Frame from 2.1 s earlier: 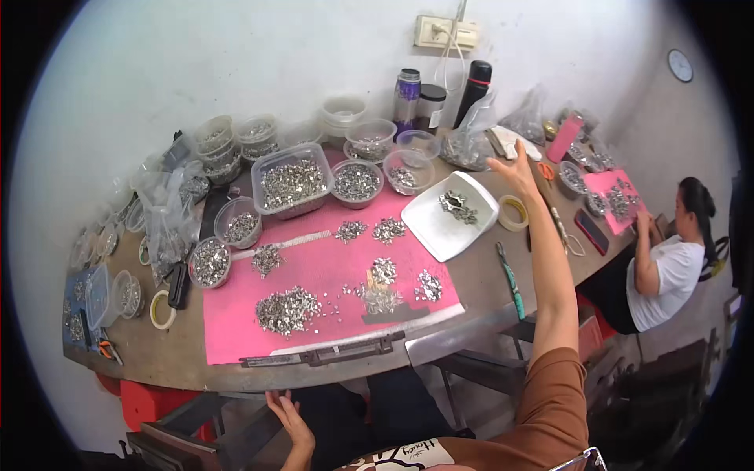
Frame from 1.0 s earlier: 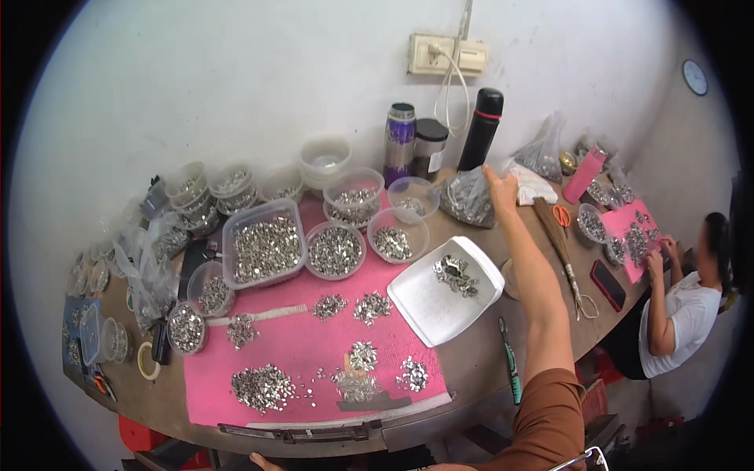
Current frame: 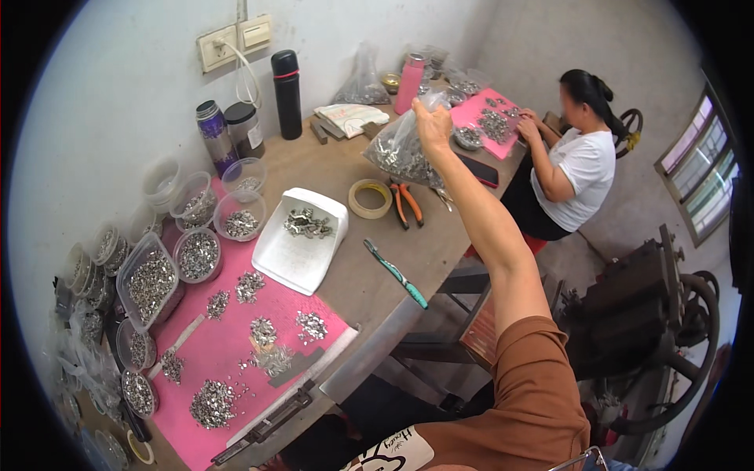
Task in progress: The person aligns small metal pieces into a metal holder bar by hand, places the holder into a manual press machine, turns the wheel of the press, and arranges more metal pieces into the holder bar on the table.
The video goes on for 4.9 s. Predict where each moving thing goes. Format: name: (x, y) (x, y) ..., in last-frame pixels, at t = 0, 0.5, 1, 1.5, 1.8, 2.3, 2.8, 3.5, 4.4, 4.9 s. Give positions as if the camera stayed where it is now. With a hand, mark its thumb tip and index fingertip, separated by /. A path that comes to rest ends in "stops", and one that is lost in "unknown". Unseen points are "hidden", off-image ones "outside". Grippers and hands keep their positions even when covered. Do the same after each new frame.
clear plastic bag of metal pieces: (404, 151) (472, 220) (527, 453) (449, 220) (425, 260) (425, 260) (425, 260) (425, 260) hidden hidden
left hand: (253, 462)/(240, 455) (262, 451)/(243, 442) (346, 430)/(334, 411) (326, 439)/(325, 433) (330, 446)/(329, 440) (343, 465)/(340, 461) (258, 446)/(259, 444) (242, 430)/(238, 431) (274, 425)/(250, 418) (112, 392)/(94, 388)
right hand: (413, 99)/(414, 107) (487, 165)/(485, 172) (596, 305)/(595, 302) (471, 157)/(472, 161) (435, 250)/(453, 226) (330, 431)/(322, 431) (347, 397)/(342, 394) (347, 325)/(344, 321) (340, 332)/(336, 328) (346, 321)/(343, 320)

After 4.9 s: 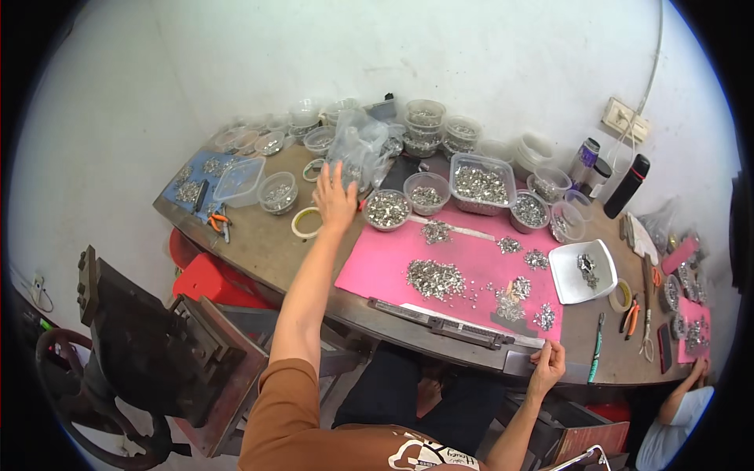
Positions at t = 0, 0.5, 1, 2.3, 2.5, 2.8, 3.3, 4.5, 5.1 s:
left hand: (357, 183)/(343, 164) (450, 335)/(458, 319) (452, 340)/(452, 317) (460, 310)/(457, 281) (452, 323)/(454, 296) (445, 324)/(452, 302) (440, 300)/(442, 295) (439, 304)/(439, 302) (430, 302)/(430, 300)
right hand: (548, 343)/(546, 340) (549, 351)/(548, 348) (543, 347)/(544, 343) (477, 302)/(470, 284) (483, 311)/(476, 297) (481, 317)/(475, 307) (470, 306)/(468, 302) (472, 323)/(475, 319) (469, 329)/(470, 324)

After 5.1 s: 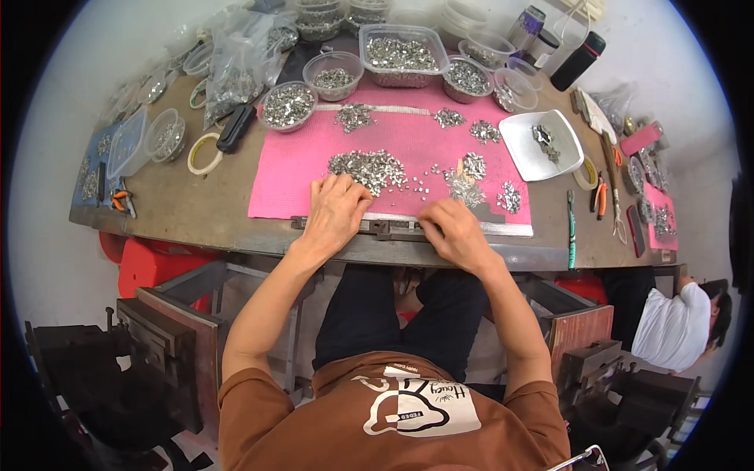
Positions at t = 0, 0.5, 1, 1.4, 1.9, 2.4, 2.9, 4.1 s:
left hand: (367, 202)/(365, 200) (365, 202)/(364, 198) (396, 221)/(396, 216) (416, 229)/(417, 222) (371, 198)/(372, 192) (387, 189)/(385, 184) (398, 211)/(398, 208) (388, 215)/(389, 195)
right hand: (422, 225)/(422, 219) (402, 203)/(400, 199) (425, 209)/(427, 205) (432, 229)/(436, 225) (431, 226)/(431, 218) (412, 192)/(410, 187) (412, 189)/(418, 188) (411, 182)/(413, 179)

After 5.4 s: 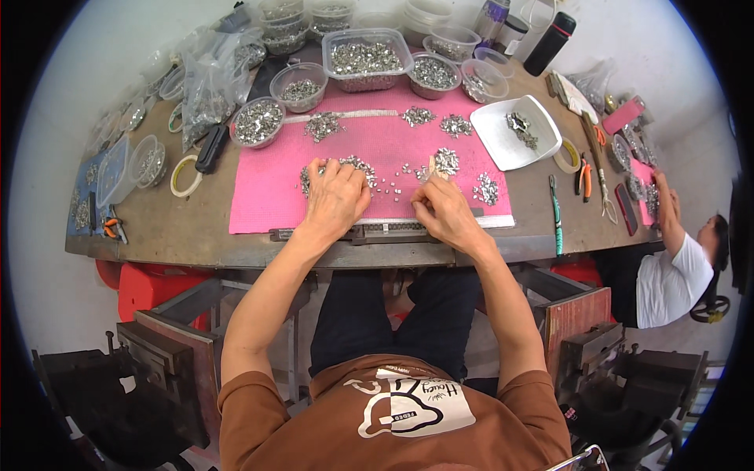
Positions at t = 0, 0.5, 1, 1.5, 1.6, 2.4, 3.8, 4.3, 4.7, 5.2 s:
left hand: (365, 187)/(360, 185) (367, 198)/(364, 195) (407, 226)/(407, 222) (414, 226)/(413, 215) (418, 228)/(414, 212) (369, 223)/(368, 192) (382, 185)/(378, 180) (382, 203)/(381, 197) (386, 232)/(384, 222) (390, 231)/(391, 222)
right hand: (419, 206)/(421, 202) (423, 232)/(422, 226) (451, 223)/(452, 216) (446, 224)/(446, 217) (445, 225)/(445, 218) (407, 204)/(397, 185) (408, 205)/(411, 199) (410, 205)/(414, 200) (404, 225)/(402, 221) (414, 222)/(409, 215)

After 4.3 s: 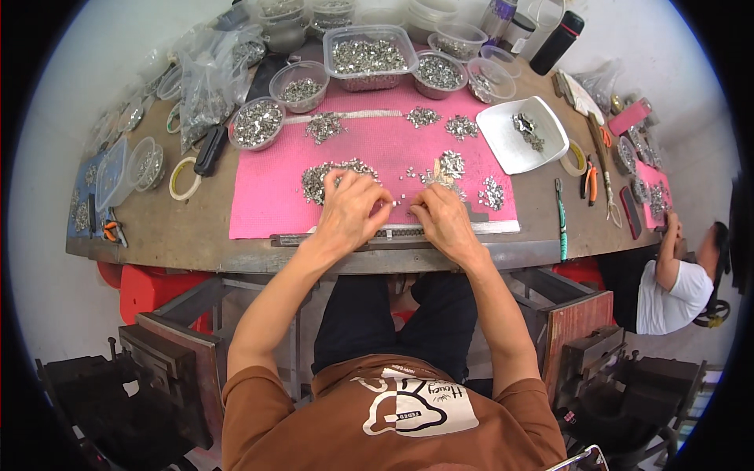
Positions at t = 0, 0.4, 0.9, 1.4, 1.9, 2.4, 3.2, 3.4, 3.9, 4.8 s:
left hand: (383, 207)/(382, 201) (388, 237)/(386, 227) (392, 237)/(393, 227) (395, 236)/(392, 227) (400, 237)/(399, 226) (385, 231)/(393, 219) (407, 235)/(404, 222) (401, 230)/(401, 221) (375, 207)/(372, 203) (379, 199)/(375, 195)
right hand: (412, 209)/(416, 204) (406, 230)/(404, 227) (416, 227)/(411, 220) (407, 213)/(410, 208) (416, 230)/(422, 227) (411, 231)/(413, 225) (417, 206)/(418, 202) (420, 228)/(421, 225) (409, 204)/(408, 198) (420, 230)/(423, 228)

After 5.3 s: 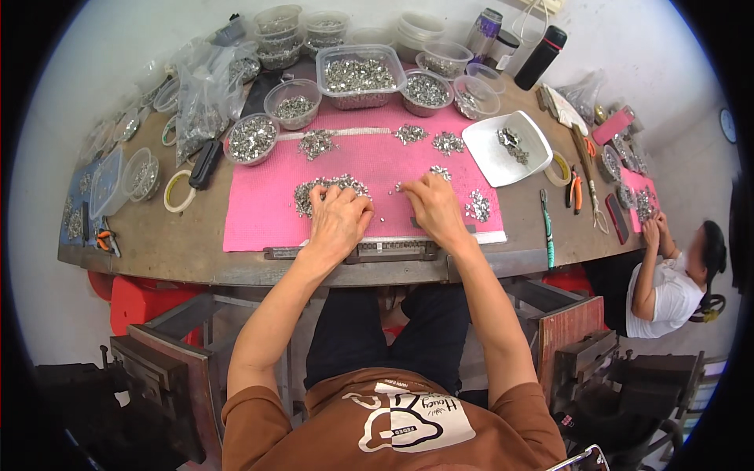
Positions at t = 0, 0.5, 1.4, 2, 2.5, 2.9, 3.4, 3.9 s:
long metal holder bar: (357, 252) (357, 252) (357, 252) (357, 252) (357, 252) (365, 250) (410, 249) (398, 252)
left hand: (369, 214)/(367, 210) (406, 245)/(403, 240) (388, 241)/(390, 235) (377, 239)/(381, 231) (347, 247)/(350, 237) (286, 260)/(277, 244) (408, 258)/(413, 236) (396, 264)/(403, 243)
right hand: (408, 197)/(406, 191) (416, 210)/(420, 208) (401, 189)/(406, 186) (407, 201)/(413, 198) (423, 247)/(425, 243) (427, 242)/(433, 231) (449, 244)/(451, 233) (444, 241)/(445, 234)

